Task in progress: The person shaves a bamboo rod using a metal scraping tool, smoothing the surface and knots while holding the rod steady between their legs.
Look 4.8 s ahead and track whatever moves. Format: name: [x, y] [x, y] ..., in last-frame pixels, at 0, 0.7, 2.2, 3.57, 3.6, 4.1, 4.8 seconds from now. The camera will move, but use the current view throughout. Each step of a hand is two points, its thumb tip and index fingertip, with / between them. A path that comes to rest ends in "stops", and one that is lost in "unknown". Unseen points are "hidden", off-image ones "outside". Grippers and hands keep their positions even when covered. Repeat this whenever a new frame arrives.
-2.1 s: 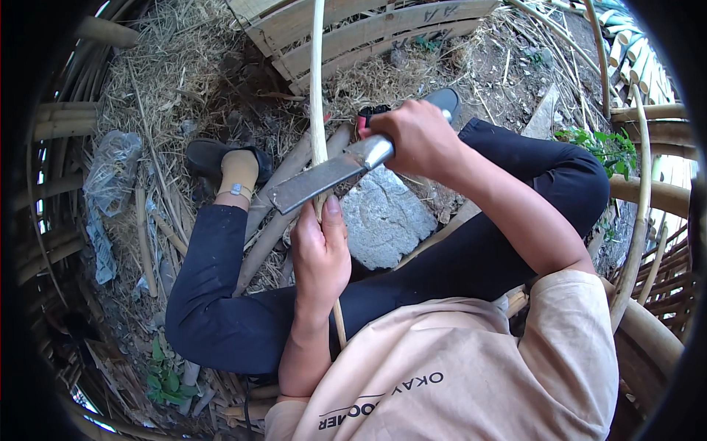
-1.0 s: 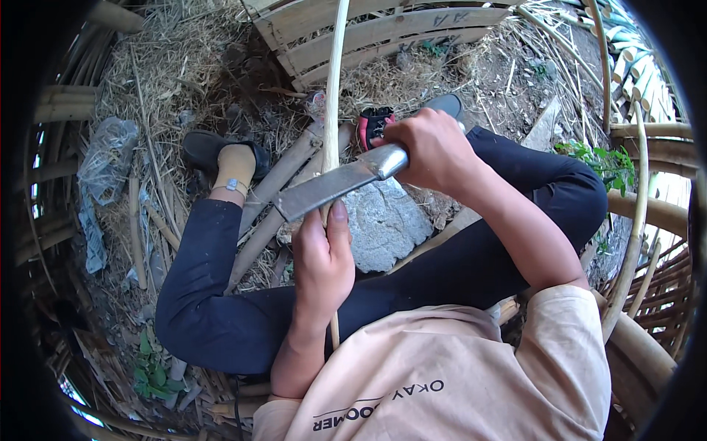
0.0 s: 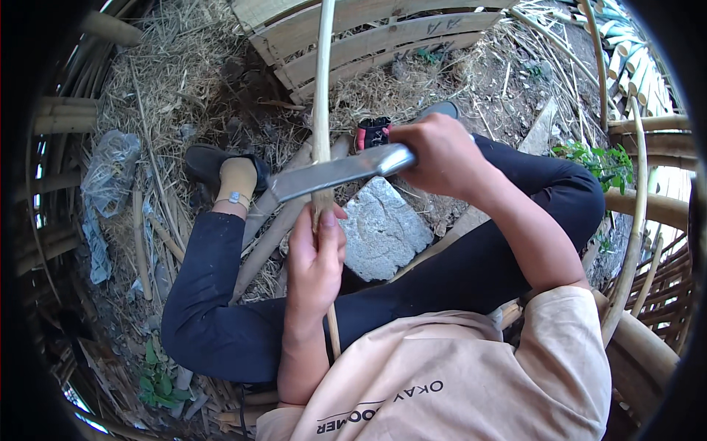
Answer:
thin bamboo rod: [323, 198] [340, 194] [335, 200] [346, 192] [340, 194] [331, 200] [337, 193]
metal scraping knife: [370, 163] [470, 42] [369, 118] [440, 44] [427, 58] [357, 168] [442, 52]
left hand: [329, 207]/[344, 221] [340, 214]/[351, 224] [341, 215]/[341, 231] [348, 208]/[356, 217] [342, 208]/[352, 218] [336, 211]/[343, 220] [345, 211]/[351, 214]
right hand: [403, 160]/[396, 151] [460, 56]/[465, 55] [389, 109]/[390, 105] [443, 63]/[452, 62] [431, 74]/[439, 70] [393, 167]/[391, 160] [444, 63]/[459, 68]

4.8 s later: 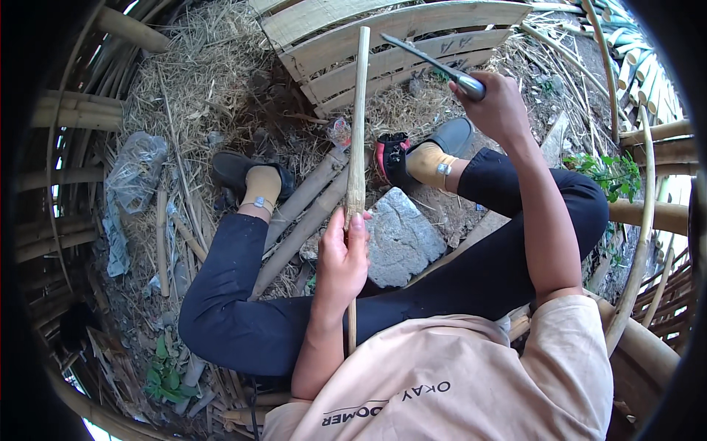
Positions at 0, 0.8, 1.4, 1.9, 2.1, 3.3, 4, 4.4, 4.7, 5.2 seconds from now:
thin bamboo rod: [356, 201] [310, 149] [316, 142] [337, 142] [345, 142] [359, 170] [345, 192] [349, 190] [314, 192] [371, 202]
metal scraping knife: [451, 73] [472, 74] [449, 93] [432, 108] [430, 107] [417, 125] [394, 161] [397, 158] [418, 114] [417, 116]
left hand: [363, 218]/[368, 221] [321, 179]/[331, 185] [329, 186]/[334, 201] [351, 195]/[355, 204] [354, 198]/[361, 210] [351, 181]/[362, 165] [357, 200]/[369, 207] [359, 198]/[367, 209] [330, 192]/[329, 195] [375, 212]/[372, 215]
right hand: [452, 83]/[467, 87] [457, 92]/[476, 101] [441, 110]/[463, 115] [429, 119]/[453, 123] [428, 117]/[453, 122] [429, 139]/[435, 130] [425, 160]/[428, 151] [431, 154]/[434, 147] [438, 129]/[448, 121] [445, 120]/[445, 105]

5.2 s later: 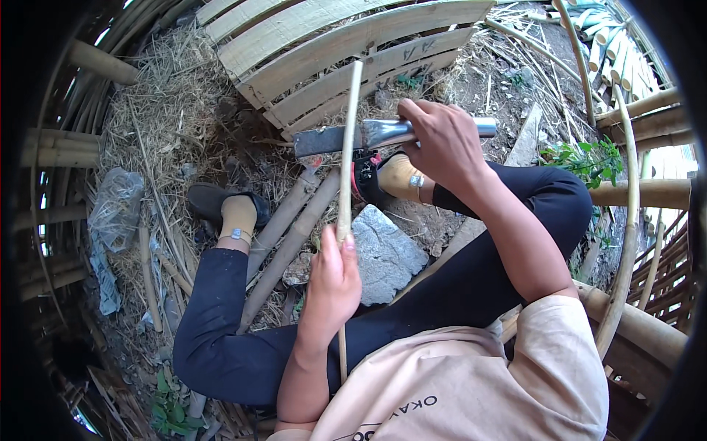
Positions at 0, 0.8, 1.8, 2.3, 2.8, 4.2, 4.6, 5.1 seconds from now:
thin bamboo rod: [344, 226] [297, 223] [312, 220] [321, 228] [326, 233] [317, 225] stops
metal scraping knife: [381, 132] [393, 127] [352, 170] [346, 204] [385, 117] [353, 183] [395, 94] [350, 196]
left hand: [348, 237]/[346, 238] [309, 226]/[310, 232] [316, 230]/[337, 243] [325, 227]/[324, 220] [333, 237]/[332, 244] [323, 231]/[325, 234] [325, 225]/[332, 241] [325, 226]/[327, 225]
right hand: [411, 132]/[410, 117] [427, 112]/[421, 105] [364, 188]/[379, 173] [385, 203]/[386, 191] [417, 128]/[415, 123] [389, 178]/[385, 169] [398, 130]/[408, 123] [384, 191]/[382, 182]

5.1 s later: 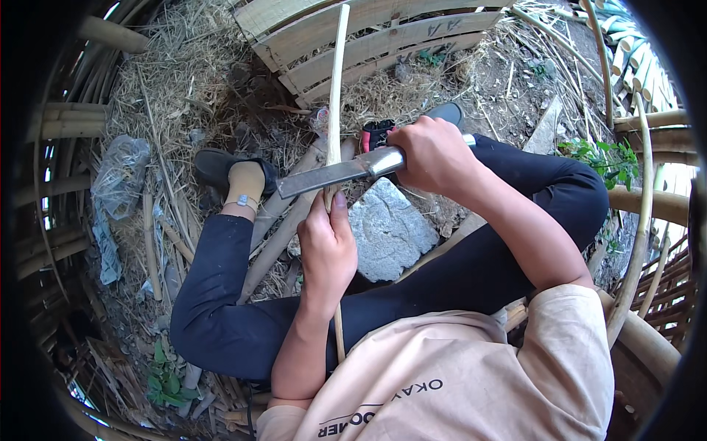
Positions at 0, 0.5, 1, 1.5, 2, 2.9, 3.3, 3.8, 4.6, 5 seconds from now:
thin bamboo rod: [331, 191] [330, 183] [335, 195] [322, 188] [341, 196] [324, 185] [324, 199] [333, 207] [335, 188] [339, 201]
metal scraping knife: [367, 165] [427, 61] [366, 162] [428, 63] [365, 163] [373, 148] [367, 156] [365, 171] [372, 153] [377, 155]
left hand: [339, 193]/[340, 193] [338, 188]/[345, 209] [343, 200]/[345, 207] [333, 191]/[338, 212] [344, 203]/[355, 228] [327, 193]/[335, 191] [349, 195]/[334, 183] [350, 198]/[356, 218] [327, 194]/[351, 216] [331, 210]/[347, 227]
right hand: [402, 163]/[401, 154] [434, 88]/[435, 81] [402, 155]/[401, 148] [428, 81]/[433, 75] [399, 154]/[394, 146] [407, 145]/[406, 134] [403, 150]/[401, 137] [399, 155]/[400, 148] [407, 152]/[406, 144] [404, 145]/[401, 134]

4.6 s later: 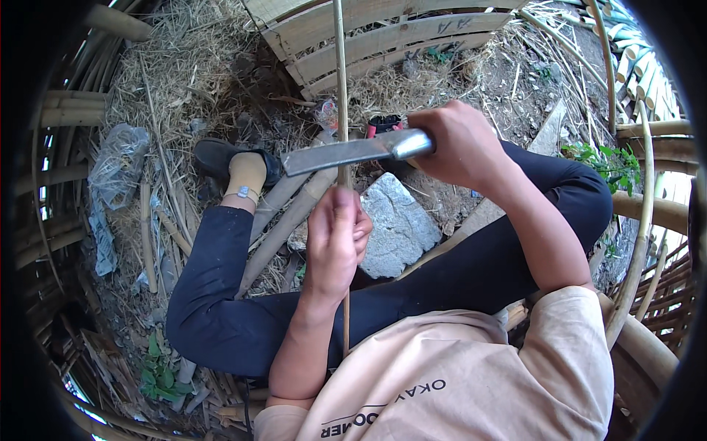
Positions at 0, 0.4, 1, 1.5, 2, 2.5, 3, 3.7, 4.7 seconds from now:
thin bamboo rod: [345, 180] [348, 194] [345, 183] [358, 196] [364, 185] [355, 188] [358, 192] [363, 201] [373, 196]
metal scraping knife: [381, 147] [386, 148] [395, 127] [398, 79] [472, 28] [387, 132] [441, 37] [421, 49] [454, 39]
left hand: [336, 186]/[359, 210] [340, 202]/[355, 221] [337, 187]/[353, 209] [351, 208]/[363, 230] [354, 193]/[373, 215] [353, 200]/[359, 215] [357, 204]/[358, 215] [367, 213]/[373, 223] [370, 209]/[379, 217]
right hand: [417, 147]/[416, 138] [414, 140]/[412, 128] [424, 124]/[422, 119] [429, 87]/[424, 70] [461, 47]/[469, 50] [429, 131]/[424, 123] [457, 58]/[461, 54] [441, 65]/[444, 58] [470, 57]/[465, 46]

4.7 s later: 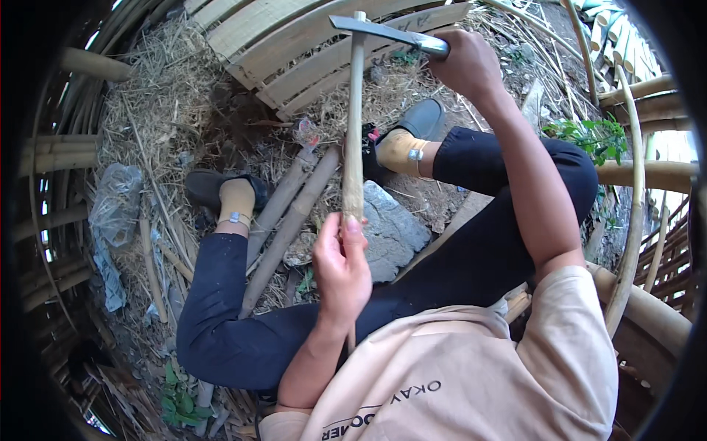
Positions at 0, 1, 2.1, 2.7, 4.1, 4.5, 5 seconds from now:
thin bamboo rod: [352, 206] [359, 218] [363, 216] [332, 199] [334, 214] [328, 203] [320, 197]
metal scraping knife: [414, 40] [394, 59] [409, 40] [359, 131] [370, 95] [408, 55] [345, 157]
left hand: [350, 219]/[361, 226] [362, 230]/[369, 238] [370, 231]/[373, 238] [334, 212]/[347, 218] [343, 230]/[347, 235] [333, 214]/[341, 213] [321, 208]/[333, 212]
right hand: [432, 56]/[426, 45] [413, 73]/[417, 68] [436, 53]/[438, 46] [397, 128]/[395, 117] [397, 90]/[397, 84] [404, 64]/[426, 72] [379, 150]/[377, 142]

